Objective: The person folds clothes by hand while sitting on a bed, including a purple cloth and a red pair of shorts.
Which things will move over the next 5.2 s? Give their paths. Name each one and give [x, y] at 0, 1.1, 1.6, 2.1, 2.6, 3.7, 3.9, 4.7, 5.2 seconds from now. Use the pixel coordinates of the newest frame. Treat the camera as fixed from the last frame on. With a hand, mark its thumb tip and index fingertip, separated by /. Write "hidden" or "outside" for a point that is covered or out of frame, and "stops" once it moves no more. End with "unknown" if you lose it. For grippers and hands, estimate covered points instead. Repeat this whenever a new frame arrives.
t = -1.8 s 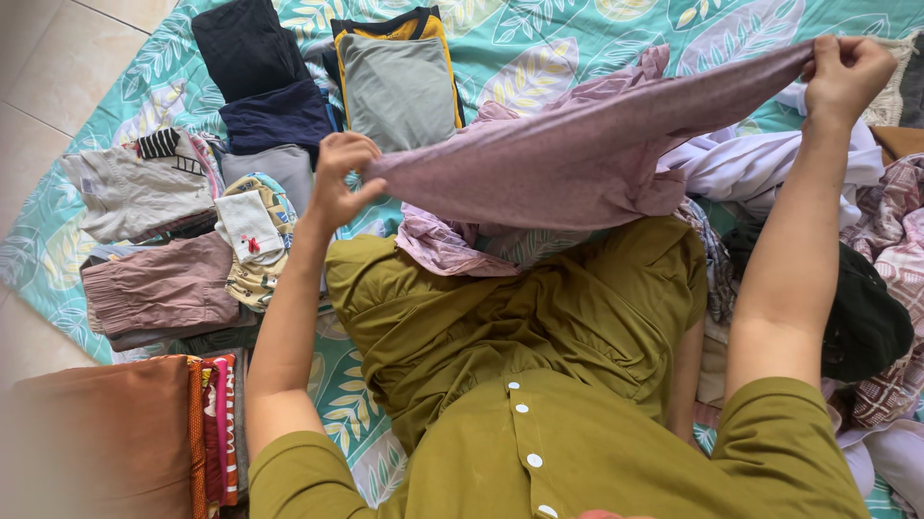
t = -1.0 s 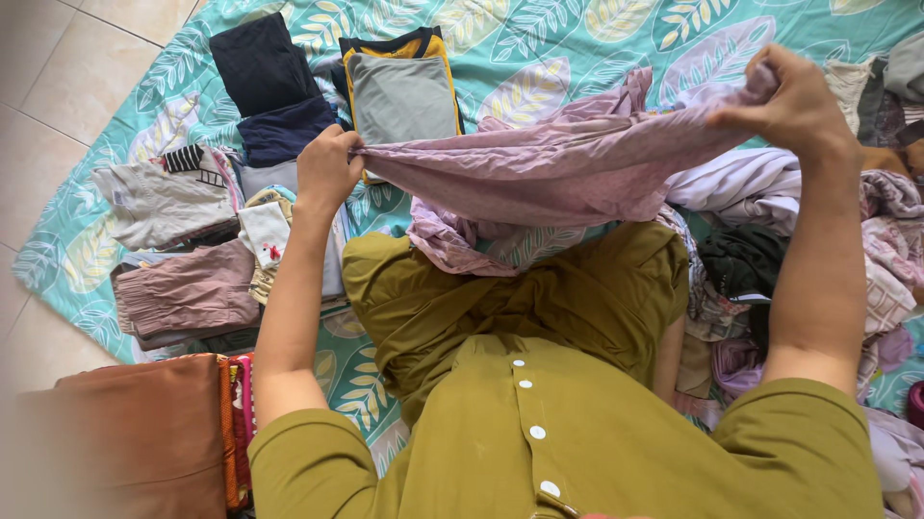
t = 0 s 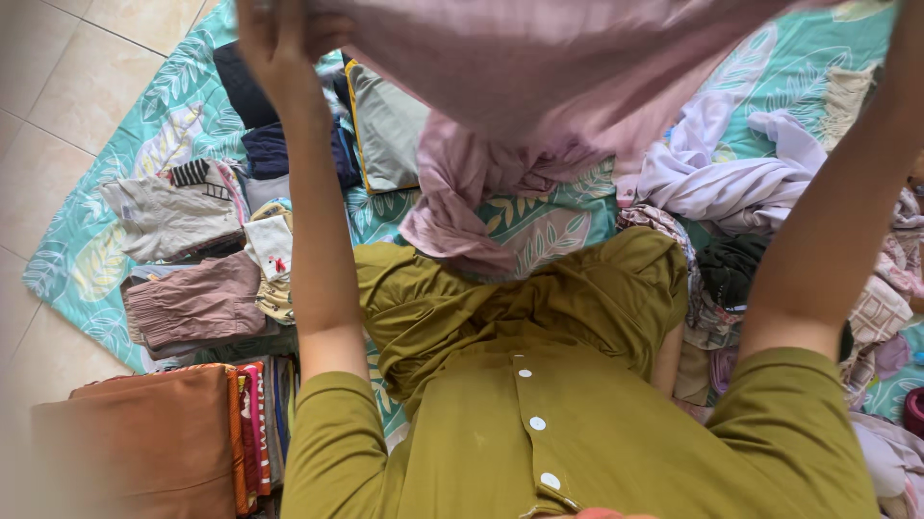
purple cloth: [534, 87] [538, 141] [547, 180] [547, 179] [586, 183] [538, 191] [536, 213] [478, 203] [505, 211]
left hand: [282, 6]/outside [346, 112]/[343, 109] [464, 248]/[468, 241] [526, 246]/[521, 229] [467, 234]/[421, 218] [526, 267]/[521, 257] [522, 222]/[525, 211] [499, 244]/[501, 225] [525, 308]/[527, 288]

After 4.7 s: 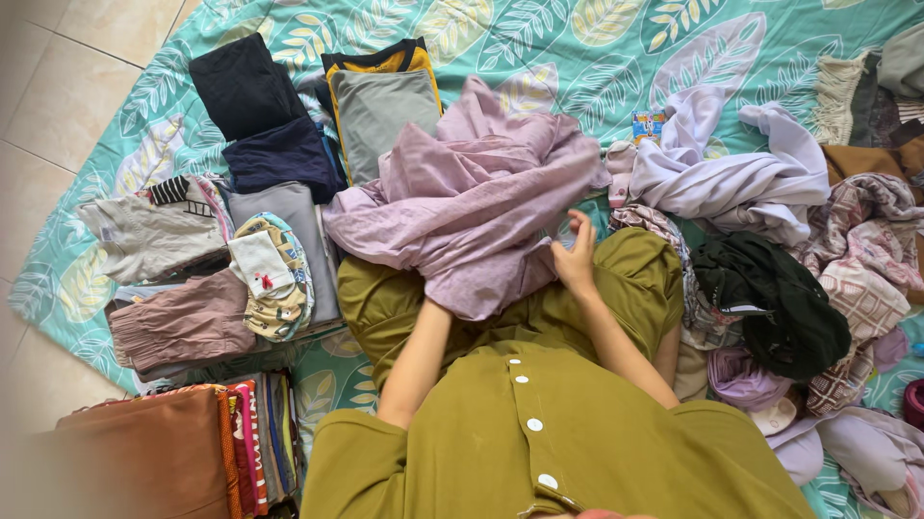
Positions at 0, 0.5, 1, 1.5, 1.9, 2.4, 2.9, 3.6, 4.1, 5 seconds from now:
purple cloth: [469, 202] [497, 210] [505, 249] [568, 252] [528, 240] [559, 164] [521, 137] stops
red shorts: hidden hidden hidden hidden hidden [487, 275] [473, 261] [490, 263] [497, 262] [501, 201]
pale pink socks: [619, 170] [619, 170] [619, 170] [619, 170] [619, 170] [619, 170] [619, 170] [522, 180] [529, 193] [529, 193]
left hand: [493, 240]/[495, 221] [522, 303]/[524, 281] [504, 270]/[504, 243] [531, 307]/[545, 282] [478, 237]/[476, 220] [486, 196]/[475, 176] [520, 286]/[513, 261] [482, 248]/[479, 246] [497, 263]/[488, 247] [476, 171]/[481, 178]
right hand: [550, 243]/[568, 214] [490, 278]/[496, 221] [512, 319]/[500, 312] [567, 200]/[559, 187] [505, 240]/[494, 231] [550, 178]/[550, 172] [600, 199]/[613, 185] [552, 183]/[553, 166] [488, 246]/[496, 241] [533, 164]/[535, 155]

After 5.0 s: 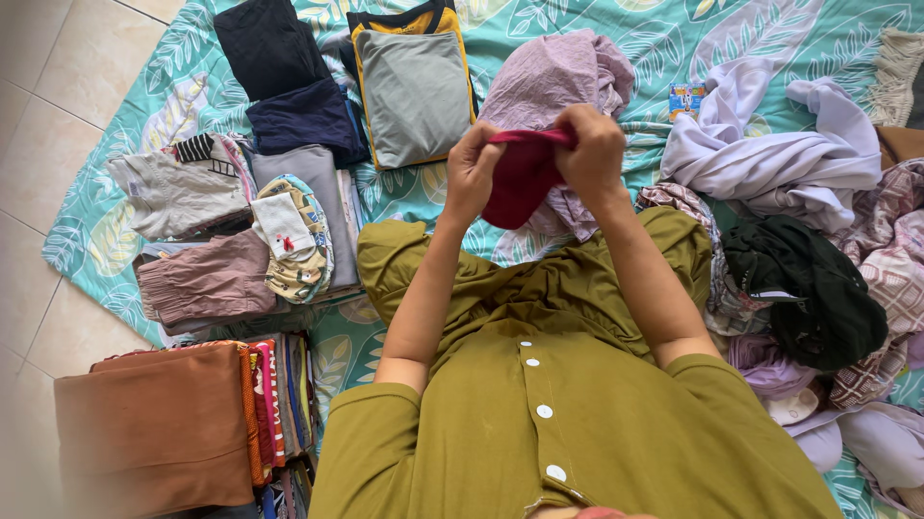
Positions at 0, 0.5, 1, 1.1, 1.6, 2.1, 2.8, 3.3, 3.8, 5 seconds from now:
red shorts: [523, 173] [519, 149] [556, 91] [563, 87] [554, 155] [545, 131] [554, 156] [552, 157] [520, 185] [521, 106]
left hand: [498, 141]/[502, 148] [429, 121]/[443, 126] [424, 81]/[435, 78] [424, 91]/[434, 86] [427, 104]/[434, 111] [450, 110]/[458, 105] [495, 183]/[482, 169] [504, 181]/[499, 159] [498, 187]/[536, 158] [461, 96]/[466, 85]
right hand: [558, 135]/[562, 125] [617, 107]/[615, 100] [693, 27]/[684, 22] [703, 42]/[692, 36] [691, 79]/[678, 75] [632, 64]/[626, 57] [624, 188]/[617, 183] [609, 169]/[607, 164] [551, 171]/[519, 149] [563, 78]/[579, 69]

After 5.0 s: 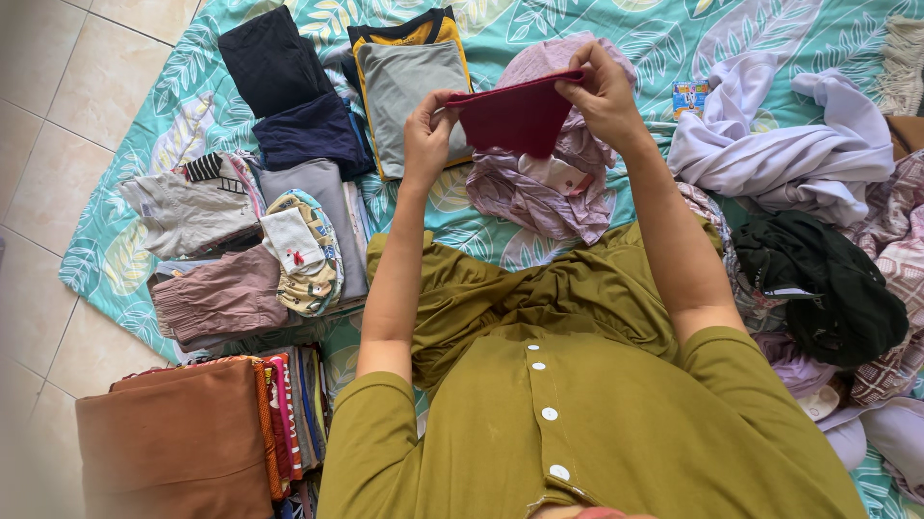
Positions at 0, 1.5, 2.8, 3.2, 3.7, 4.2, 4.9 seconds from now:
red shorts: [515, 117] [526, 208] [526, 207] [526, 211] [520, 211] [521, 212] [305, 231]
left hand: [456, 107]/[460, 96] [494, 231]/[482, 213] [493, 244]/[496, 232] [489, 239]/[493, 229] [493, 200]/[485, 195] [506, 211]/[489, 211] [355, 249]/[331, 234]
right hand: [558, 84]/[574, 74] [552, 211]/[560, 171] [548, 248]/[552, 233] [550, 253]/[550, 239] [546, 200]/[552, 196] [544, 206]/[564, 210] [343, 175]/[341, 161]

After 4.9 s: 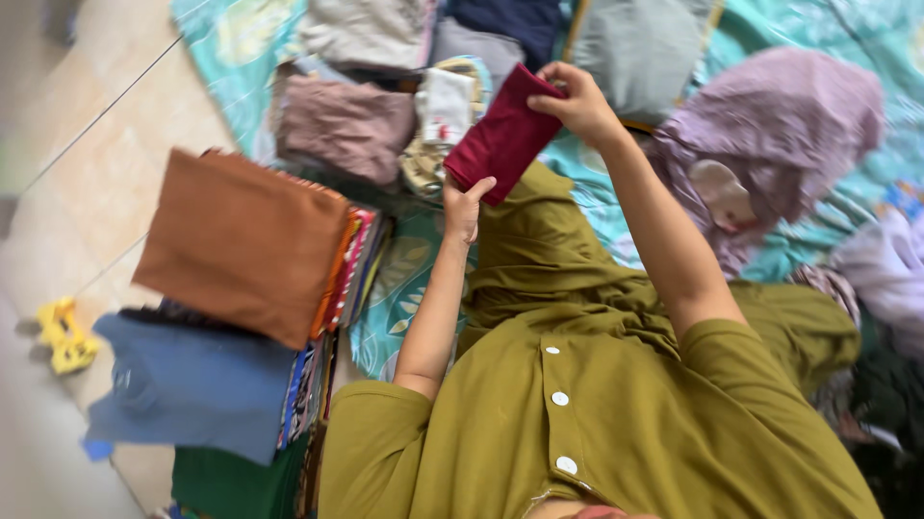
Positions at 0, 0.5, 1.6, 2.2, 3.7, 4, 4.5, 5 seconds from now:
red shorts: [505, 134] [439, 130] [450, 123] stops
pale pink socks: [723, 195] [723, 195] [714, 191] [649, 202] [448, 126] stops
left hand: [493, 178]/[475, 152] [440, 174]/[419, 160] [617, 218]/[619, 202] [627, 216]/[637, 187] [487, 159]/[468, 152] [603, 177]/[593, 150] [650, 218]/[666, 180] [651, 229]/[673, 188]
right hand: [533, 103]/[539, 88] [457, 86]/[455, 69] [716, 212]/[728, 206] [660, 200]/[648, 184] [564, 120]/[568, 107] [645, 172]/[650, 159] [664, 234]/[685, 201] [654, 232]/[679, 193]

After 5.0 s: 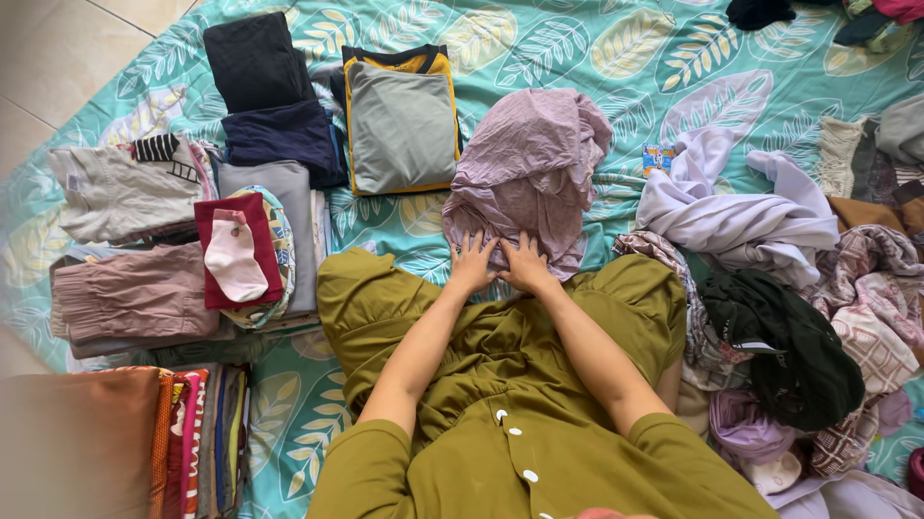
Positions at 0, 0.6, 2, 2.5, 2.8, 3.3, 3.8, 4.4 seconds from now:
purple cloth: [527, 176] [527, 176] [527, 179] [532, 181] [525, 191] [518, 210] [502, 216] [503, 214]
left hand: [498, 276]/[496, 237] [499, 279]/[496, 240] [497, 281]/[497, 241] [505, 252]/[492, 230] [483, 235]/[469, 221] [479, 246]/[479, 242] [477, 247]/[478, 229] [496, 264]/[495, 262]
right hand: [500, 278]/[502, 239] [501, 278]/[502, 241] [509, 255]/[508, 232] [536, 217]/[555, 203] [478, 300]/[468, 294] [508, 247]/[506, 244] [643, 219]/[662, 214] [586, 228]/[593, 218]

